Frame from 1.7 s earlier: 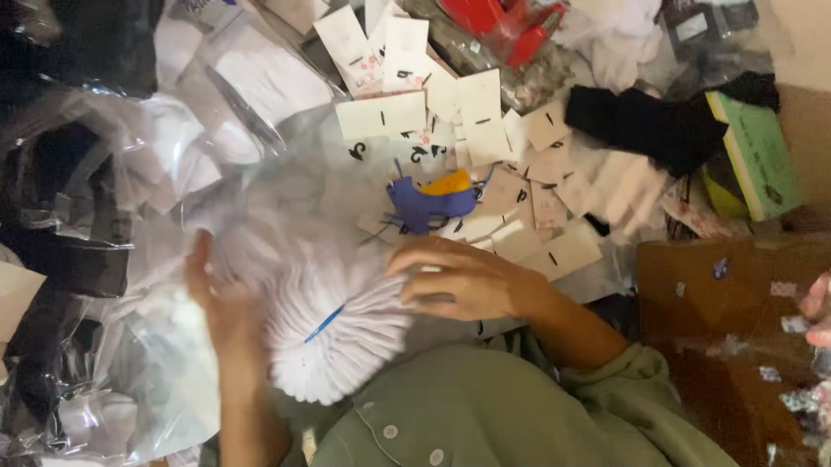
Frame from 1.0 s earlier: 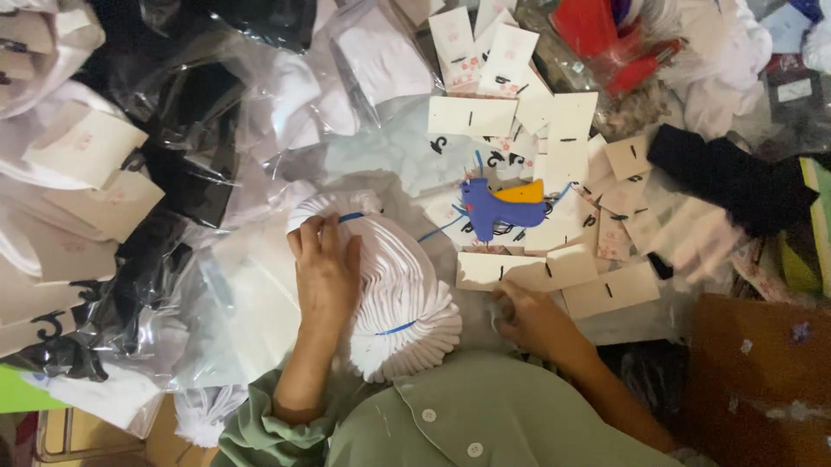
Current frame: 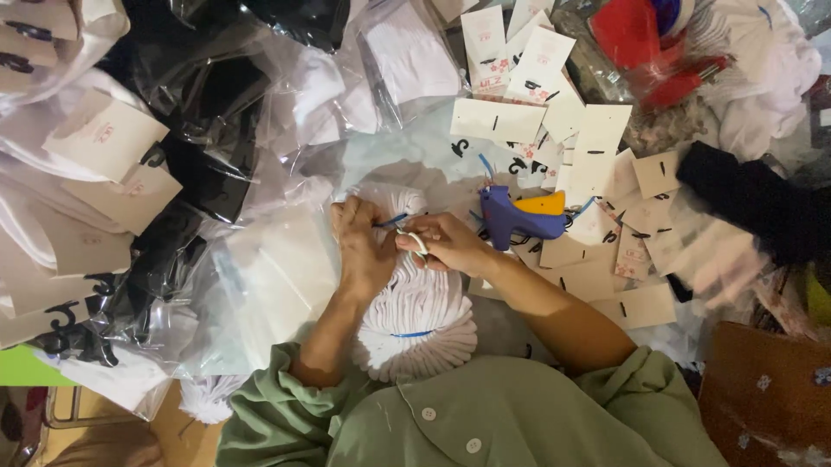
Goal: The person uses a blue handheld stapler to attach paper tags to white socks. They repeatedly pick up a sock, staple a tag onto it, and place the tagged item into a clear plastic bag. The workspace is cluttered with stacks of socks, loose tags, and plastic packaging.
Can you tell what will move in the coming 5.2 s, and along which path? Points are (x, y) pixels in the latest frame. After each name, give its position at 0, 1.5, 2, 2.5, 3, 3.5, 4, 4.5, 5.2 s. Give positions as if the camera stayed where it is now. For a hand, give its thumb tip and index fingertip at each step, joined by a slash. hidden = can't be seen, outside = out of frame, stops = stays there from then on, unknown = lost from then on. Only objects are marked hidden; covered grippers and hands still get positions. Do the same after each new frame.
bundle of white socks: (409, 292) (404, 294) (384, 295) (385, 302) (383, 315) (383, 316) (401, 368) stops
blue tagging gun: (519, 218) (496, 212) (528, 46) (550, 115) (452, 172) (698, 129) (540, 284) (506, 254) (467, 292)
small pale scissors: (412, 241) (512, 332) stops
strip of plastic fasteners: hidden hidden hidden (515, 57) (604, 54) (778, 47) hidden hidden (400, 271)
floral paper tag with hook: hidden hidden hidden hidden hidden (615, 115) (480, 296) (438, 252) (404, 236)
pair of white socks: hidden hidden hidden hidden hidden (402, 271) (426, 291) (419, 295) (407, 309)
left hand: (395, 234)/(382, 229) (423, 349)/(421, 330) (387, 278)/(366, 240) (383, 276)/(356, 260) (373, 286)/(367, 283) (384, 291)/(368, 290) (435, 270)/(430, 239) (425, 277)/(403, 245) (388, 257)/(389, 249)
right hand: (397, 238)/(401, 241) (497, 233)/(502, 193) (529, 69)/(539, 38) (524, 128)/(530, 129) (454, 174)/(458, 159) (630, 121)/(649, 114) (497, 302)/(487, 256) (446, 266)/(465, 217) (433, 288)/(448, 284)

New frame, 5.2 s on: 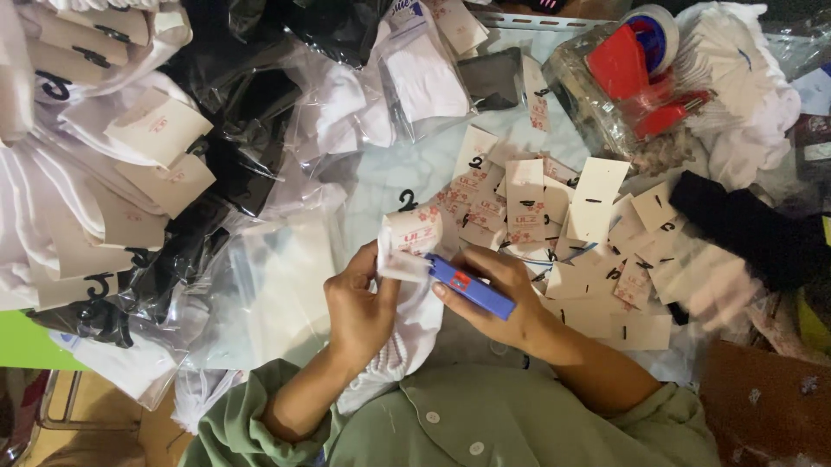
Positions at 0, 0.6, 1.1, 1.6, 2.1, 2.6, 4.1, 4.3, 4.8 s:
blue tagging gun: (469, 287) (462, 285) (470, 289) (470, 277) (484, 281) (475, 274) (502, 254) (447, 265) (438, 276)
strip of plastic fasteners: (408, 267) hidden hidden hidden hidden (408, 272) (506, 210) (481, 214) (522, 221)
floral paper tag with hook: (413, 236) (428, 227) (451, 223) (448, 222) (440, 225) (420, 230) (432, 228) hidden hidden
pair of white socks: (413, 305) (414, 304) (419, 302) (430, 299) (431, 304) (428, 312) (428, 290) hidden hidden
left hand: (397, 255)/(399, 248) (401, 268)/(407, 266) (409, 285)/(400, 258) (418, 271)/(435, 246) (442, 268)/(439, 258) (433, 263)/(427, 260) (422, 265)/(440, 254) (472, 319)/(448, 297) (453, 294)/(453, 291)
right hand: (438, 283)/(452, 281) (429, 277)/(437, 277) (434, 281)/(443, 275) (439, 277)/(444, 288) (452, 293)/(456, 292) (443, 281)/(458, 282) (503, 253)/(505, 223) (455, 272)/(463, 236) (494, 218)/(481, 218)

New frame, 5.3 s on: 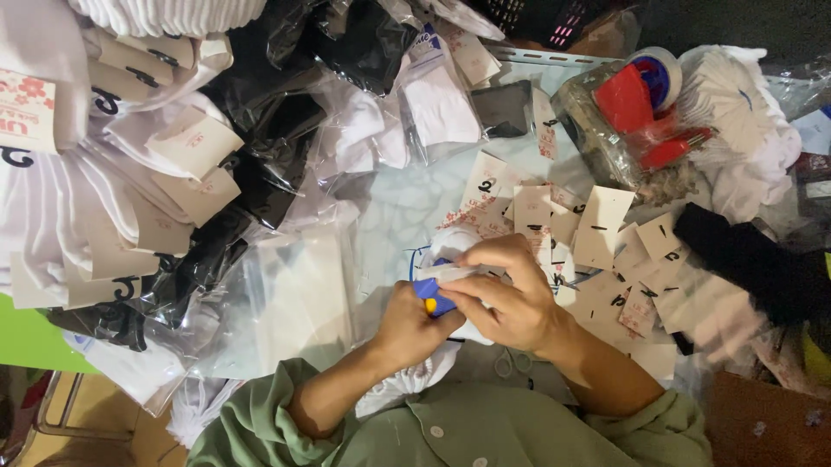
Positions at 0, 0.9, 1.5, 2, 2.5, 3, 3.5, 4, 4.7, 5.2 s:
blue tagging gun: (435, 293) (462, 286) (481, 303) (472, 291) (563, 251) (520, 285) (500, 283) (498, 286) (496, 284) (576, 234)
strip of plastic fasteners: (457, 274) (515, 241) (523, 296) (489, 280) (602, 158) (493, 267) hidden hidden (478, 234) (523, 221)
floral paper tag with hook: hidden (459, 226) (459, 226) (449, 235) (441, 242) (437, 230) (439, 225) (444, 232) (449, 232) (494, 269)
pair of white socks: hidden hidden hidden hidden (449, 302) (443, 299) (440, 305) (445, 302) (453, 310) (469, 310)
left hand: (458, 307)/(447, 311) (474, 308)/(461, 309) (479, 320)/(483, 277) (472, 313)/(467, 285) (441, 272)/(426, 284) (429, 262)/(429, 256) (436, 264)/(440, 242) (457, 290)/(432, 242) (451, 277)/(453, 247) (468, 294)/(452, 232)
right hand: (447, 287)/(444, 285) (533, 245)/(524, 230) (516, 288)/(506, 286) (487, 323)/(474, 251) (581, 244)/(543, 247) (487, 293)/(479, 295) (468, 281)/(474, 277) (469, 287)/(463, 279) (493, 268)/(477, 300) (524, 244)/(526, 225)

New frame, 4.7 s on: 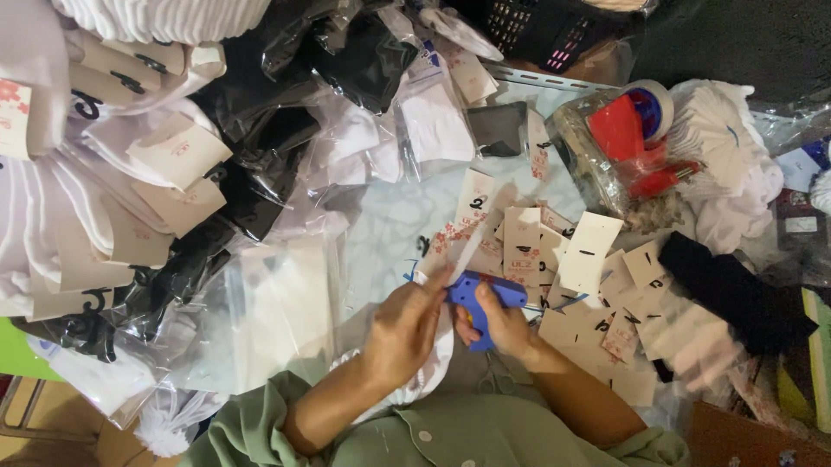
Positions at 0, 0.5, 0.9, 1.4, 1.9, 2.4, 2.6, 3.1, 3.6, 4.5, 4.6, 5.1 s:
blue tagging gun: (483, 304) (565, 263) (520, 267) (516, 275) (537, 206) (519, 192) (605, 194) (535, 304) (542, 271) (485, 294) (485, 294) (491, 296)
strip of plastic fasteners: (467, 252) (513, 246) (479, 250) (486, 248) (514, 145) (596, 130) (633, 124) (500, 304) (512, 233) (438, 266) hidden hidden
floral paper tag with hook: (439, 259) (478, 297) (472, 309) (466, 318) (384, 416) stops
floral paper tag with hook: hidden (480, 201) (480, 201) (480, 201) (480, 201) (491, 187) (551, 196) (477, 281) (473, 268) (451, 240) (453, 236) (460, 237)
pair of white socks: (439, 335) (453, 334) (456, 336) (458, 341) (418, 379) stops
pair of white socks: hidden hidden hidden hidden (450, 280) (452, 273) (458, 285) (447, 296) (465, 304) (438, 296) (439, 297) (447, 296)
left hand: (439, 297)/(441, 267) (454, 316)/(441, 252) (466, 322)/(458, 275) (460, 323)/(465, 297) (366, 274)/(407, 325) (427, 299)/(426, 291) (438, 318)/(433, 296) (464, 278)/(461, 258) (464, 292)/(453, 260) (432, 267)/(438, 257) (435, 272)/(439, 262) (434, 290)/(450, 262)
right hand: (480, 288)/(462, 319) (513, 269)/(516, 251) (477, 276)/(483, 273) (472, 296)/(469, 287) (503, 223)/(502, 205) (499, 200)/(502, 189) (560, 192)/(571, 176) (496, 312)/(494, 281) (489, 295)/(508, 261) (458, 290)/(467, 288) (458, 288)/(464, 287) (477, 293)/(466, 311)

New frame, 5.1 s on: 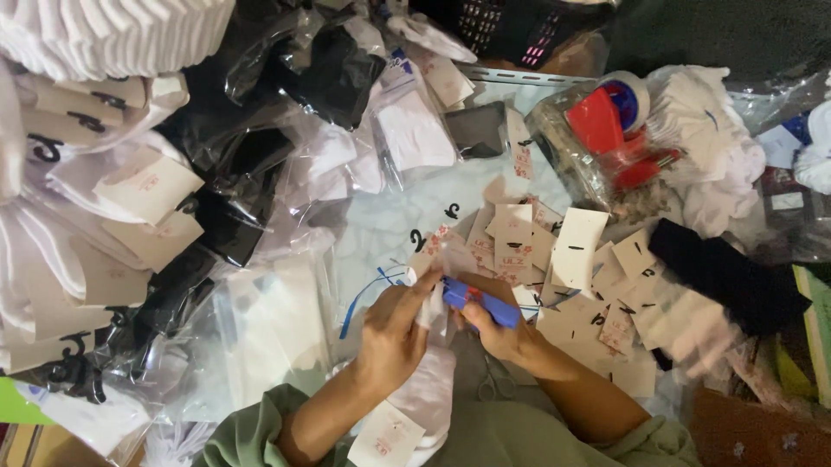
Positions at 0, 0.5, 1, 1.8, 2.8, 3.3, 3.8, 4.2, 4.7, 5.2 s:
blue tagging gun: (480, 302) (506, 292) (573, 146) (593, 151) (512, 274) (530, 269) (472, 297) (465, 300) (464, 309) (475, 303)
strip of plastic fasteners: hidden hidden (565, 83) (592, 103) (484, 249) (507, 241) (423, 274) (415, 277) hidden hidden
floral paper tag with hook: (435, 253) (445, 272) (368, 420) stops
floral paper tag with hook: (519, 145) (519, 145) (519, 145) (566, 138) (445, 274) (438, 274) (412, 251) (426, 251) (425, 258) (441, 250)
pair of white socks: (432, 309) (449, 315) (389, 357) (406, 376) stops
pair of white socks: hidden hidden (435, 270) (440, 278) (443, 307) (432, 306) (415, 300) (418, 299) (413, 301) (440, 305)
left hand: (422, 302)/(434, 273) (424, 295)/(400, 253) (369, 261)/(407, 296) (425, 291)/(415, 275) (436, 289)/(430, 258) (421, 280)/(420, 280) (400, 268)/(403, 260) (403, 272)/(411, 258) (404, 279)/(412, 267) (431, 296)/(440, 281)
right hand: (465, 301)/(457, 318) (499, 299)/(485, 303) (539, 158)/(545, 148) (578, 132)/(579, 135) (462, 297)/(472, 268) (481, 257)/(495, 247) (446, 300)/(457, 300) (442, 299)/(448, 297) (436, 304)/(444, 302) (440, 297)/(453, 299)

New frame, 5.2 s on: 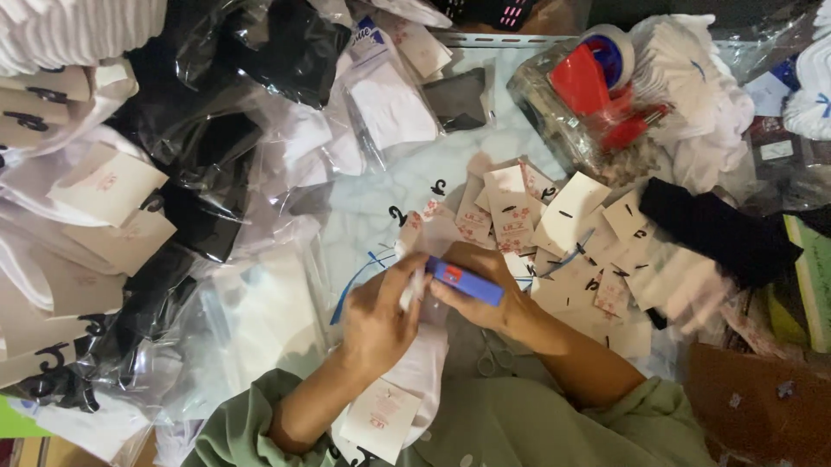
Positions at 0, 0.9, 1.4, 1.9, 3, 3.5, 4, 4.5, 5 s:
blue tagging gun: (465, 282) (561, 217) (538, 194) (611, 195) (508, 253) (472, 285) (455, 281) (459, 280) (618, 257)
strip of plastic fasteners: hidden hidden hidden (628, 138) (484, 238) (442, 251) (405, 261) (431, 249) (600, 222)
floral paper tag with hook: (426, 231) (321, 404) (372, 411) stops
floral paper tag with hook: (506, 188) (506, 188) (514, 184) (552, 203) (433, 257) (404, 246) (426, 229) (412, 247) (397, 306)
pair of white socks: (426, 288) (346, 373) (408, 360) (408, 360) (408, 360) (408, 360) (408, 360) (408, 360) hidden
pair of white socks: hidden (408, 257) (416, 261) (433, 269) (431, 293) (412, 288) (414, 293) (423, 300) (385, 342)
left hand: (419, 279)/(427, 262) (352, 310)/(360, 367) (396, 285)/(384, 268) (417, 287)/(411, 259) (423, 273)/(422, 272) (388, 262)/(392, 263) (402, 278)/(403, 250) (412, 275)/(426, 250) (367, 303)/(362, 258)
right hand: (428, 279)/(442, 280) (530, 227)/(534, 213) (523, 203)/(530, 195) (561, 187)/(570, 180) (451, 265)/(460, 227) (447, 290)/(456, 281) (426, 283)/(434, 278) (430, 274)/(435, 296) (579, 256)/(567, 241)

